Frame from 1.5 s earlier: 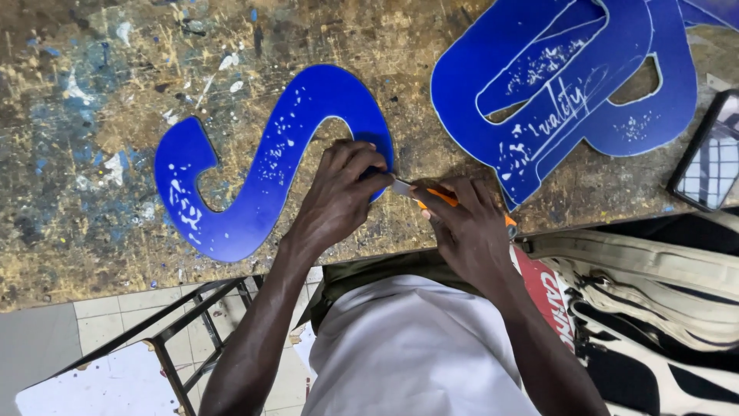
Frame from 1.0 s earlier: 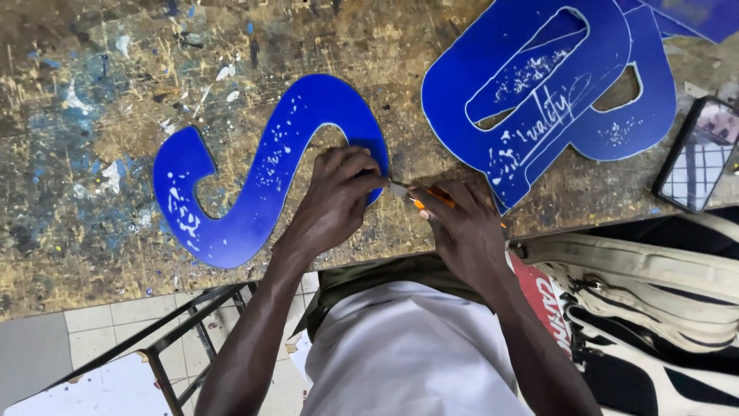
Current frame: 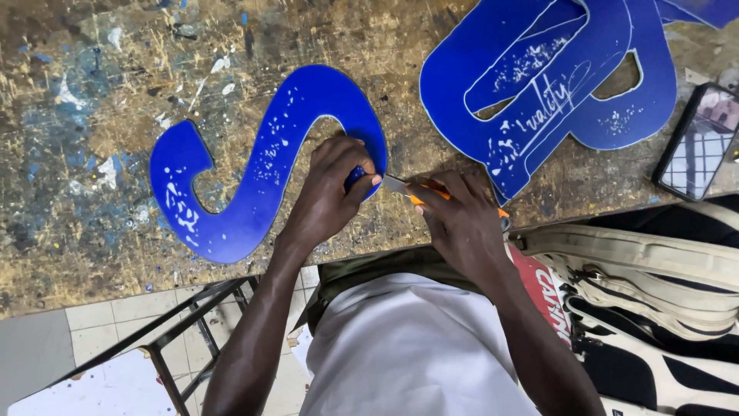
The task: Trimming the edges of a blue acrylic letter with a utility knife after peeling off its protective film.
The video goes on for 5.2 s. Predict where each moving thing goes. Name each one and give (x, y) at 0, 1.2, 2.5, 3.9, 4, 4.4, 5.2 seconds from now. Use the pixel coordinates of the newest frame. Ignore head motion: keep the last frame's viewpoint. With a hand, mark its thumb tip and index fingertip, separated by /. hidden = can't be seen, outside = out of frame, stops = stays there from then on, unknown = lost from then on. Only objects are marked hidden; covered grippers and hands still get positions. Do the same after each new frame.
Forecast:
orange utility knife: (446, 196) (479, 182) (663, 118) (673, 118) (665, 106) (534, 99) (422, 146)
left hand: (377, 177)/(374, 173) (434, 147)/(435, 144) (682, 133)/(658, 137) (700, 130)/(678, 122) (692, 136)/(661, 122) (556, 134)/(536, 96) (366, 178)/(371, 156)
right hand: (421, 200)/(405, 188) (485, 203)/(484, 170) (675, 116)/outside (679, 118)/outside (713, 112)/outside (536, 149)/(535, 99) (421, 161)/(425, 113)

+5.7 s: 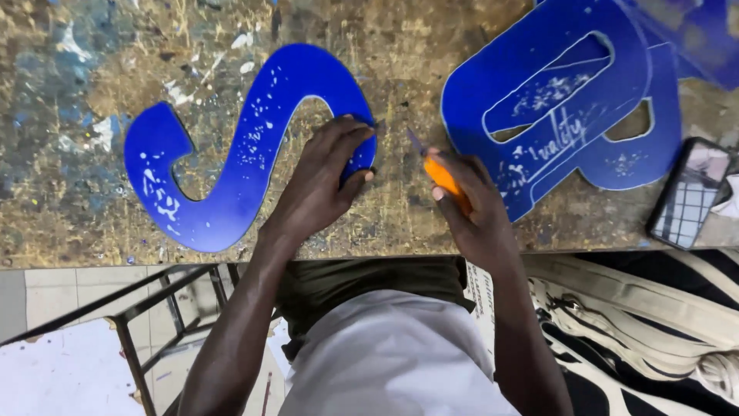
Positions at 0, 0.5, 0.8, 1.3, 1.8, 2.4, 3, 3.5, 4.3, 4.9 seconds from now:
orange utility knife: (447, 180) (431, 176) (433, 180) (431, 181) (431, 183) (433, 184) (437, 176) stops
left hand: (369, 172)/(374, 133) (367, 164)/(370, 140) (368, 166)/(370, 134) (368, 165)/(370, 138) (368, 167)/(369, 144) (364, 170)/(376, 161) (368, 168)/(379, 134) (372, 167)/(374, 147) (372, 167)/(375, 148) (369, 169)/(378, 154)
right hand: (438, 188)/(434, 148) (412, 181)/(398, 165) (418, 188)/(395, 164) (420, 183)/(391, 164) (416, 180)/(390, 165) (421, 184)/(392, 167) (423, 187)/(400, 163) (416, 186)/(396, 167) (424, 188)/(396, 167) (418, 177)/(397, 165)

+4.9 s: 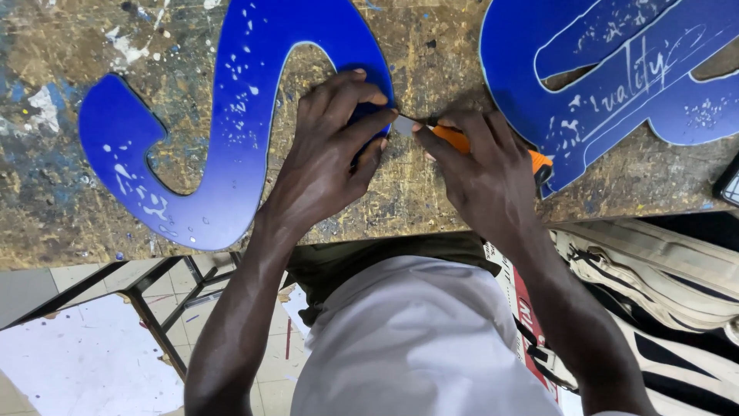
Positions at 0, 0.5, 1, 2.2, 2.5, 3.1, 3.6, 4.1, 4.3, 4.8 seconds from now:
orange utility knife: (469, 143) (477, 134) (478, 133) (436, 144) (440, 140) (472, 108) (520, 86) (539, 103) (489, 97) (466, 105)
left hand: (384, 139)/(395, 118) (377, 138)/(395, 119) (392, 132)/(390, 76) (377, 123)/(378, 112) (375, 117)/(378, 99) (377, 88)/(347, 30) (391, 125)/(374, 59) (390, 118)/(375, 59) stops
right hand: (445, 144)/(419, 131) (457, 135)/(428, 123) (451, 129)/(433, 109) (452, 165)/(429, 123) (451, 160)/(430, 116) (491, 115)/(479, 87) (456, 129)/(518, 91) (552, 90)/(534, 90) (475, 96)/(484, 66) (453, 107)/(458, 75)

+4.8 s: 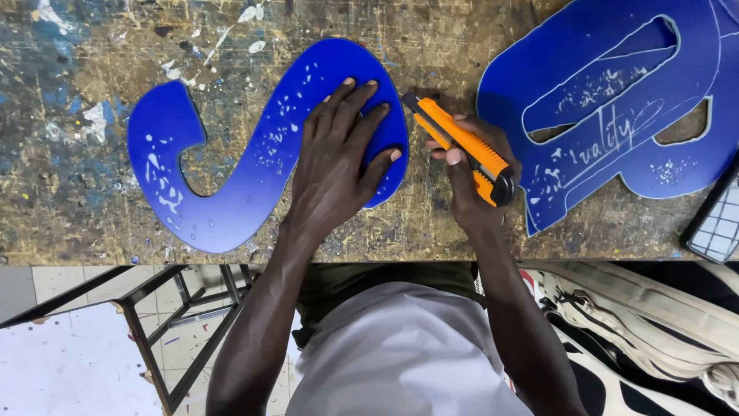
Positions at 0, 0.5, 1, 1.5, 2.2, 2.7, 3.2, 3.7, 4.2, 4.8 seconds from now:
orange utility knife: (464, 148) (462, 148) (464, 147) (464, 148) (451, 160) (453, 167) (462, 162) (457, 163) stops
left hand: (398, 151)/(387, 105) (397, 150)/(387, 104) (398, 151)/(387, 105) (397, 151)/(387, 105) (396, 149)/(387, 105) (396, 149)/(387, 105) (398, 144)/(404, 109) (400, 141)/(383, 88) (400, 141)/(384, 89) (400, 141)/(393, 94)
right hand: (454, 149)/(459, 124) (451, 152)/(456, 125) (452, 151)/(457, 126) (454, 149)/(458, 125) (435, 166)/(442, 140) (438, 173)/(444, 148) (447, 169)/(458, 140) (442, 167)/(451, 143) (442, 169)/(451, 144) (439, 171)/(448, 148)

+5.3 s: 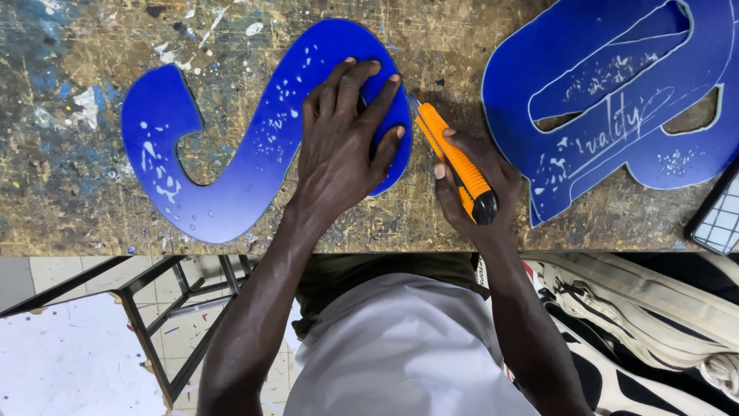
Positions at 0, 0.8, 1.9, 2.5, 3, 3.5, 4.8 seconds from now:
orange utility knife: (455, 159) (452, 169) (451, 153) (455, 144) (458, 154) (458, 161) (455, 166)
left hand: (403, 127)/(396, 80) (404, 127)/(395, 82) (365, 192)/(389, 103) (371, 184)/(383, 98) (369, 180)/(382, 97) (369, 182)/(382, 98) (381, 174)/(383, 96)
right hand: (441, 166)/(448, 140) (441, 173)/(445, 150) (434, 159)/(444, 135) (441, 153)/(448, 122) (443, 162)/(450, 133) (445, 167)/(451, 142) (442, 174)/(452, 149)

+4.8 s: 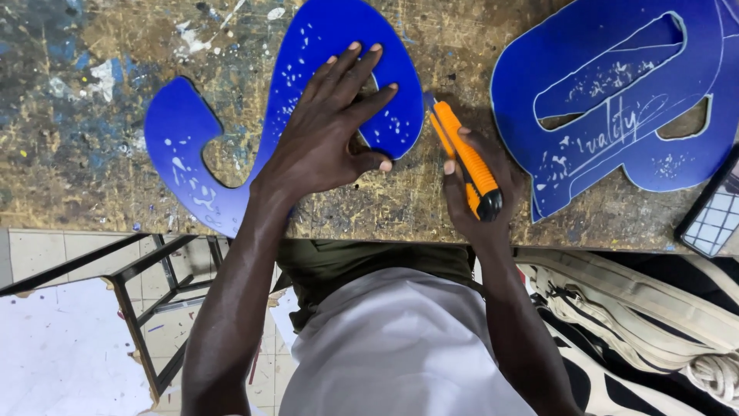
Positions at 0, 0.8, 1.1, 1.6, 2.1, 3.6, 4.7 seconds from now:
orange utility knife: (464, 156) (469, 150) (468, 151) (465, 158) (465, 162) (458, 183) (511, 157)
left hand: (390, 164)/(397, 87) (394, 159)/(400, 88) (394, 162)/(399, 89) (394, 163)/(398, 89) (394, 160)/(398, 88) (394, 162)/(398, 88) (411, 154)/(420, 117)
right hand: (451, 163)/(462, 139) (456, 155)/(468, 131) (453, 159)/(466, 131) (450, 163)/(461, 140) (451, 169)/(461, 145) (443, 187)/(459, 164) (576, 213)/(526, 149)

